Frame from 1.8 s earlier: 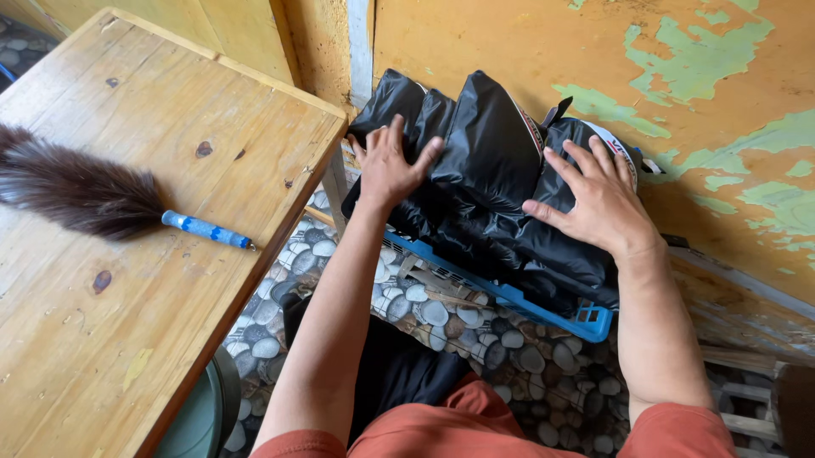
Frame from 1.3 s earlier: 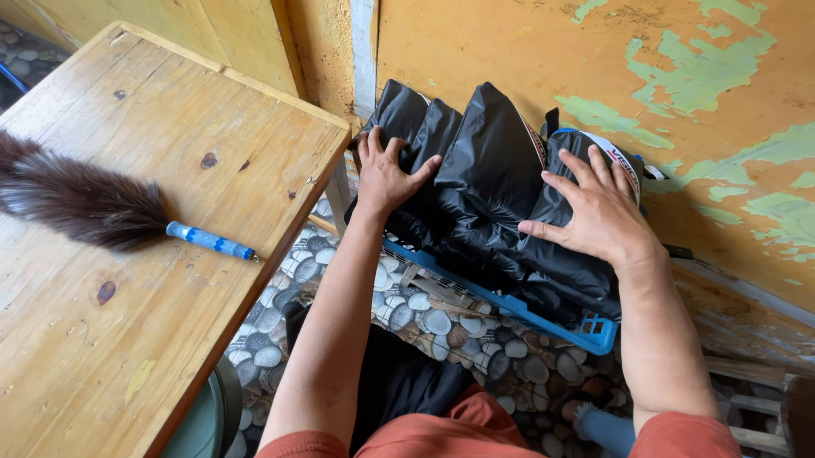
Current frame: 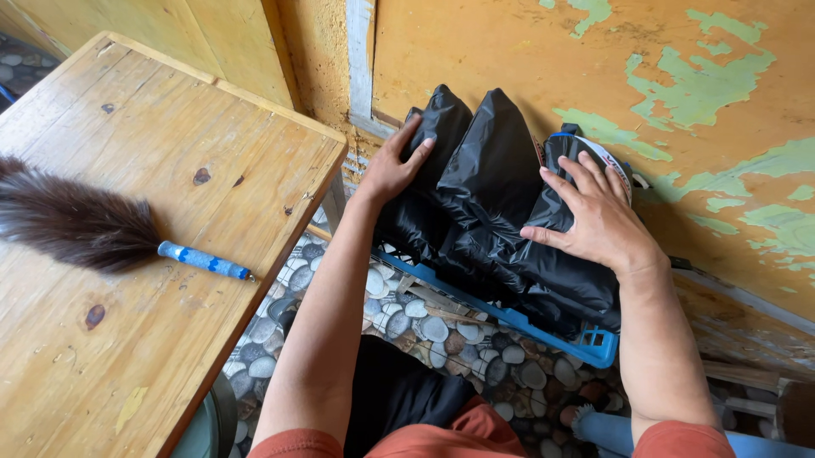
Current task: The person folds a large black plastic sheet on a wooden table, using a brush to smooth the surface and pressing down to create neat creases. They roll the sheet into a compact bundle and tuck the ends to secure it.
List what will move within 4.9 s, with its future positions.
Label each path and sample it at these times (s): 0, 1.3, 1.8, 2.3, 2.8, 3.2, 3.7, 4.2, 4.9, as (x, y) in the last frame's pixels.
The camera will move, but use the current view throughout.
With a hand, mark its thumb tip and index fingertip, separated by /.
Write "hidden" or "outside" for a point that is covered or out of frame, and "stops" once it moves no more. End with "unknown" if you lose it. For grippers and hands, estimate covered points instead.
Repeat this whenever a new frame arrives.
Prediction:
left hand: (434, 143)/(420, 115) (427, 146)/(402, 129) (420, 176)/(394, 146) (238, 330)/(192, 300) outside outside outside outside outside
right hand: (524, 235)/(543, 170) (518, 229)/(545, 165) (511, 221)/(533, 162) (364, 270)/(365, 207) (155, 417)/(138, 354) outside/(33, 429) outside outside outside

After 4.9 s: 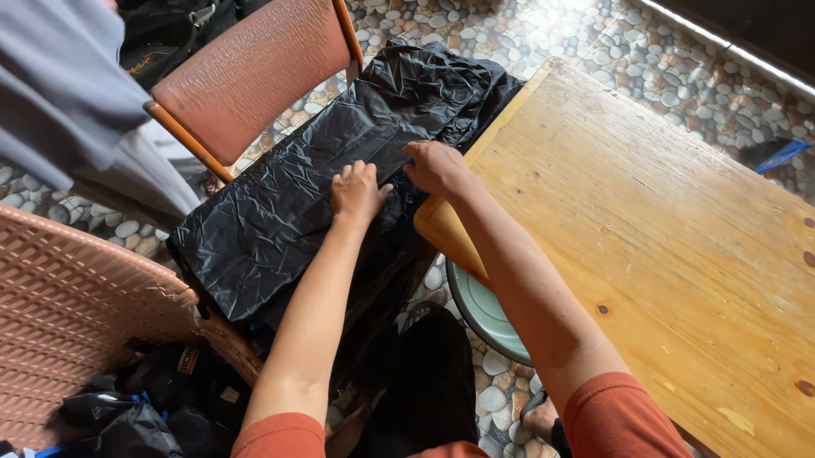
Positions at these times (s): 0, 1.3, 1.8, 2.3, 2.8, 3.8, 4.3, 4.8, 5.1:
large folded black plastic sheet: (334, 172) (327, 179) (326, 183) (324, 180) (326, 174) (388, 153) (575, 168) (656, 216) (679, 229)
left hand: (387, 188)/(372, 178) (344, 181)/(347, 165) (349, 171)/(351, 163) (384, 170)/(362, 170) (357, 189)/(364, 170) (372, 191)/(376, 161) (488, 196)/(514, 178) (576, 240)/(604, 236) (596, 253)/(624, 252)
right hand: (405, 168)/(405, 155) (367, 132)/(369, 137) (437, 154)/(453, 144) (408, 126)/(408, 122) (371, 121)/(394, 141) (445, 119)/(452, 121) (606, 187)/(582, 207) (685, 324)/(638, 316) outside

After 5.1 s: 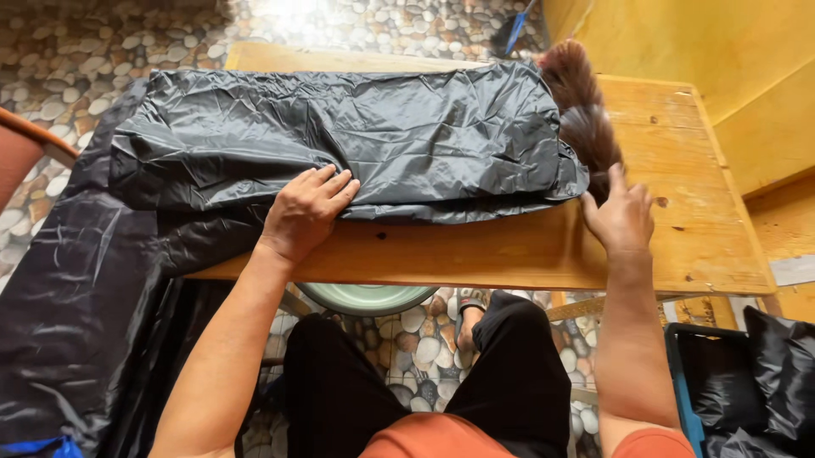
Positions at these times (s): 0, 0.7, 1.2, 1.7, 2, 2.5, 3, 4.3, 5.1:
brown feather duster with blue handle: (591, 142) (688, 157) (688, 162) (687, 157) (706, 153) (521, 170) (359, 222) (661, 185) (457, 159)
large folded black plastic sheet: (350, 146) (453, 157) (444, 156) (465, 164) stops
left hand: (338, 198)/(358, 183) (421, 196)/(438, 191) (429, 222)/(450, 185) (384, 228)/(364, 188) (384, 227)/(362, 187) (385, 225)/(360, 180) (359, 224)/(337, 166) (415, 208)/(395, 175) (390, 188)/(359, 155)
right hand: (581, 198)/(612, 165) (692, 207)/(725, 197) (570, 168)/(616, 128) (687, 204)/(709, 208) (725, 190)/(746, 190) (519, 261)/(525, 225) (421, 267)/(408, 234) (626, 249)/(641, 227) (474, 226)/(473, 195)

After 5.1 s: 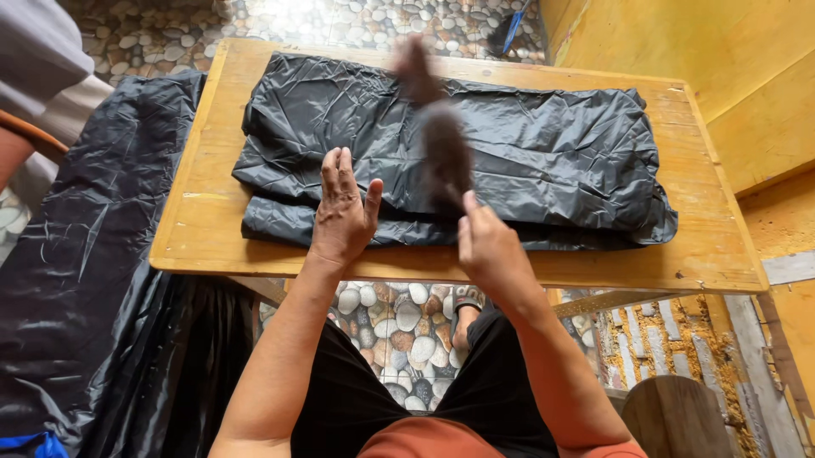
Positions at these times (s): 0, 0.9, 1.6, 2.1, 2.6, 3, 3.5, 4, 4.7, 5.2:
brown feather duster with blue handle: (443, 153) (565, 172) (536, 120) (506, 131) (601, 151) (449, 177) (623, 140) (445, 146) (700, 160) (693, 94)
left hand: (379, 184)/(348, 150) (391, 199)/(363, 171) (386, 189)/(362, 166) (383, 187)/(360, 168) (393, 200)/(361, 177) (396, 204)/(362, 176) (395, 203)/(361, 177) (369, 201)/(357, 177) (342, 157)/(315, 149) (294, 114)/(245, 122)
right hand: (463, 222)/(463, 191) (566, 264)/(566, 233) (512, 223)/(517, 190) (496, 225)/(503, 196) (597, 253)/(606, 229) (472, 282)/(466, 244) (591, 249)/(606, 222) (473, 243)/(466, 212) (678, 239)/(693, 212) (619, 147)/(638, 156)

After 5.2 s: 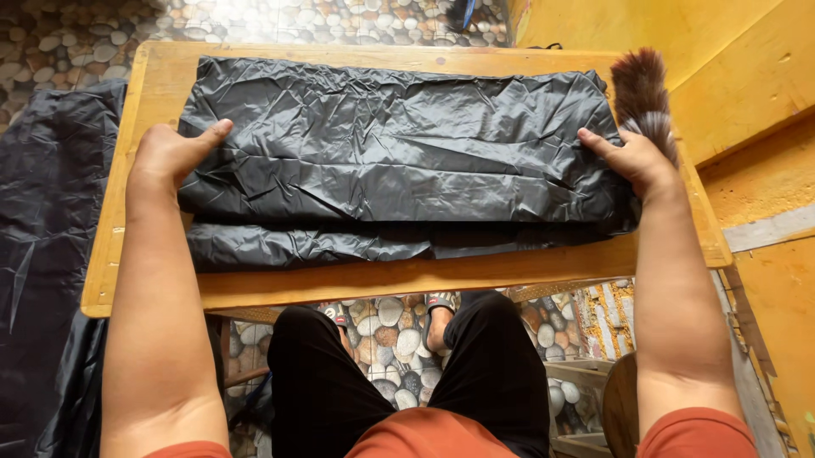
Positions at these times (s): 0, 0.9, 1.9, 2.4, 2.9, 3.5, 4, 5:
brown feather duster with blue handle: (648, 130) (648, 130) (648, 130) (648, 130) (694, 155) (315, 218) (295, 214) (392, 186)
large folded black plastic sheet: (401, 159) (407, 154) (422, 161) (418, 167) stops
left hand: (230, 124)/(177, 137) (233, 133)/(221, 125) (227, 177)/(237, 170) (194, 154)/(174, 120) (231, 190)/(217, 160) (237, 187)/(226, 156) (281, 163)/(256, 131) (255, 166)/(212, 153)
right hand: (579, 133)/(599, 139) (577, 139)/(576, 124) (600, 160)/(597, 141) (663, 175)/(700, 161) (670, 198)/(679, 174) (361, 291)/(346, 240) (362, 273)/(344, 227) (411, 265)/(405, 218)

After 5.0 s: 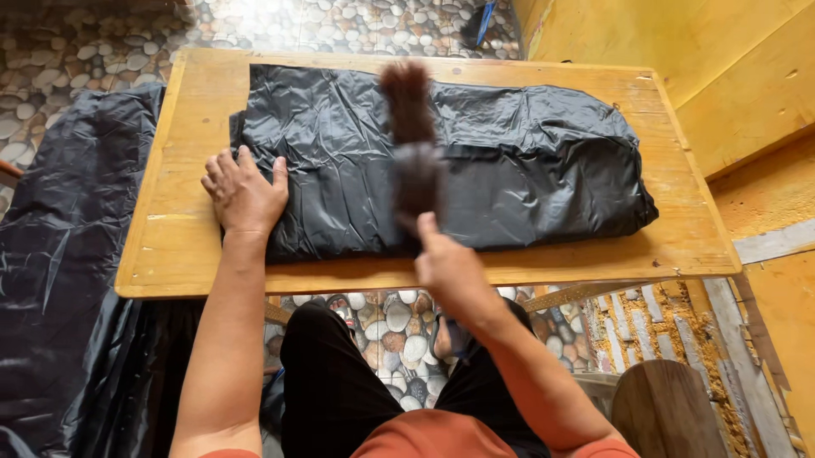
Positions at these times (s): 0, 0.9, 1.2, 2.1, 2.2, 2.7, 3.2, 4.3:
brown feather duster with blue handle: (415, 176) (572, 159) (670, 150) (664, 126) stops
large folded black plastic sheet: (439, 162) (439, 162) (439, 162) (441, 163) (440, 160) (436, 161) (440, 104) (440, 152)
left hand: (282, 162)/(242, 149) (274, 167)/(245, 156) (274, 165)/(247, 156) (290, 129)/(258, 158) (293, 127)/(267, 149) (270, 133)/(271, 136) (256, 87)/(259, 68) (212, 176)/(271, 158)
right hand: (428, 258)/(422, 214) (597, 225)/(591, 200) (677, 204)/(678, 184) (598, 135)/(592, 149) (600, 135)/(592, 144) (615, 138)/(608, 140) (632, 121)/(629, 89) (670, 161)/(646, 137)

